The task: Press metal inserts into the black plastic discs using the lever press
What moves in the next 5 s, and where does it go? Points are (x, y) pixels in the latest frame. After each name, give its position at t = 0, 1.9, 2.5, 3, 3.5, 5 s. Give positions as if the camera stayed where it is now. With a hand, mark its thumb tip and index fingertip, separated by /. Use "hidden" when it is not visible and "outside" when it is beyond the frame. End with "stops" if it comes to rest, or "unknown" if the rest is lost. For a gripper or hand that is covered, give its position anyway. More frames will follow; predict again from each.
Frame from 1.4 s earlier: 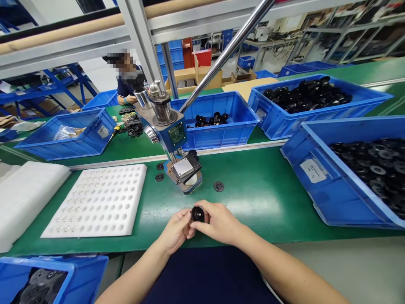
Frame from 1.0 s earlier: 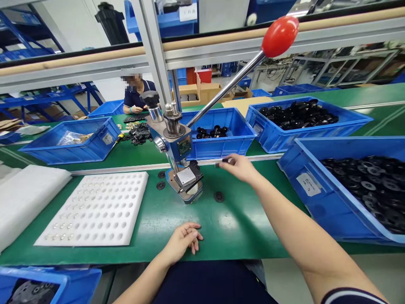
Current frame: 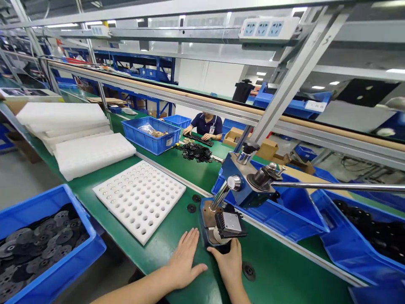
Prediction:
handful of black plastic discs: hidden hidden hidden hidden (43, 268) (21, 241)
right hand: (211, 242)/(226, 234) (249, 280)/(247, 264) unknown

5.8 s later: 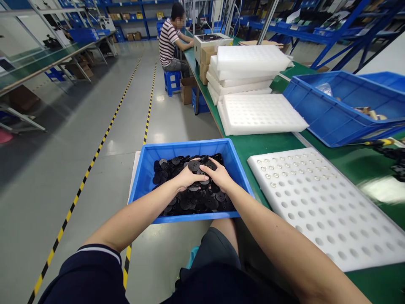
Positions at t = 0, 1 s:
handful of black plastic discs: (200, 169) (345, 282)
left hand: (211, 178)/(202, 158) outside/(351, 249)
right hand: (200, 165)/(207, 157) (359, 288)/(379, 258)

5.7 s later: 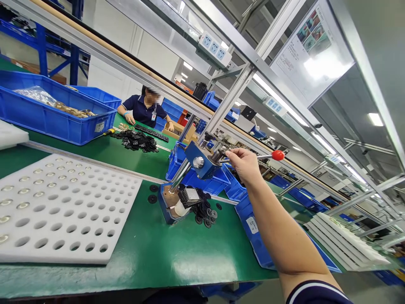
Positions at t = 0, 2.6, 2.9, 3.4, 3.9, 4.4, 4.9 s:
right hand: (221, 151)/(225, 154) outside outside outside outside outside outside

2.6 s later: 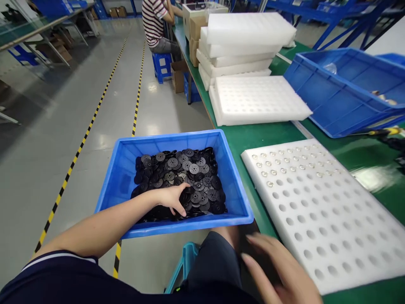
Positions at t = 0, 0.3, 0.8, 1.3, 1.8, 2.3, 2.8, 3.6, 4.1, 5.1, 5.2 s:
handful of black plastic discs: (193, 198) (200, 197) (203, 197) (190, 182) (193, 166) (195, 163) (223, 177) outside outside outside outside
left hand: (185, 215)/(191, 187) (190, 217)/(192, 182) (197, 215)/(197, 178) (189, 195)/(189, 172) (186, 177)/(193, 156) (189, 171)/(196, 149) (204, 181)/(220, 160) outside outside outside outside
right hand: (236, 251)/(236, 231) (203, 177)/(207, 178) (194, 189)/(200, 184) (186, 185)/(190, 177) (189, 171)/(192, 160) (192, 170)/(197, 153) (219, 188)/(224, 165) outside outside unknown

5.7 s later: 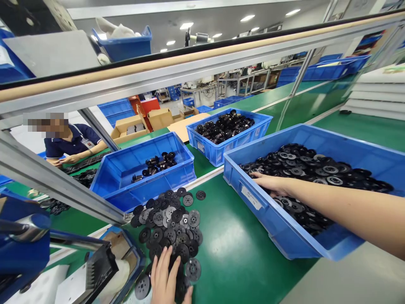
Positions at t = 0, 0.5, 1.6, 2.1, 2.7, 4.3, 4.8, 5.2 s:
handful of black plastic discs: (263, 182) (253, 187) (263, 159) (205, 174) (184, 202) (180, 206) stops
left hand: (181, 276)/(180, 256) (180, 276)/(179, 255) outside outside outside unknown
right hand: (245, 181)/(246, 174) (236, 184)/(236, 183) (256, 157)/(251, 153) (199, 170)/(201, 167) (182, 199)/(185, 187) (204, 266)/(206, 247) (200, 275)/(202, 256) (193, 265)/(197, 260)

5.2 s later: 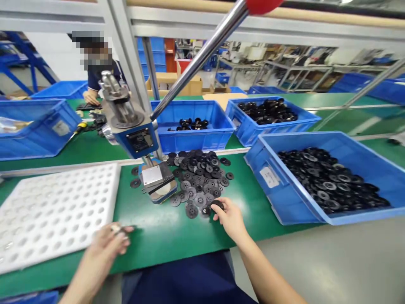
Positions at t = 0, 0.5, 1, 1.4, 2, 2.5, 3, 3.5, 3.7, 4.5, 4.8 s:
small metal insert: hidden (182, 232) (174, 225) (169, 220) (168, 222) (168, 224) (172, 229) (172, 235) stops
black plastic disc: (217, 206) (185, 223) (178, 230) (168, 221) (167, 224) (167, 226) (171, 230) (169, 234) stops
black plastic disc: hidden hidden hidden (205, 188) (194, 208) (186, 224) (187, 217) (172, 235) stops
right hand: (210, 204)/(211, 203) (187, 226)/(179, 219) (183, 240)/(173, 226) (200, 191)/(201, 182) (196, 202)/(196, 197) (183, 229)/(184, 215) (183, 225)/(184, 213) (170, 241)/(168, 227) (168, 243)/(168, 229) (171, 241)/(170, 227) (170, 239)/(171, 226)

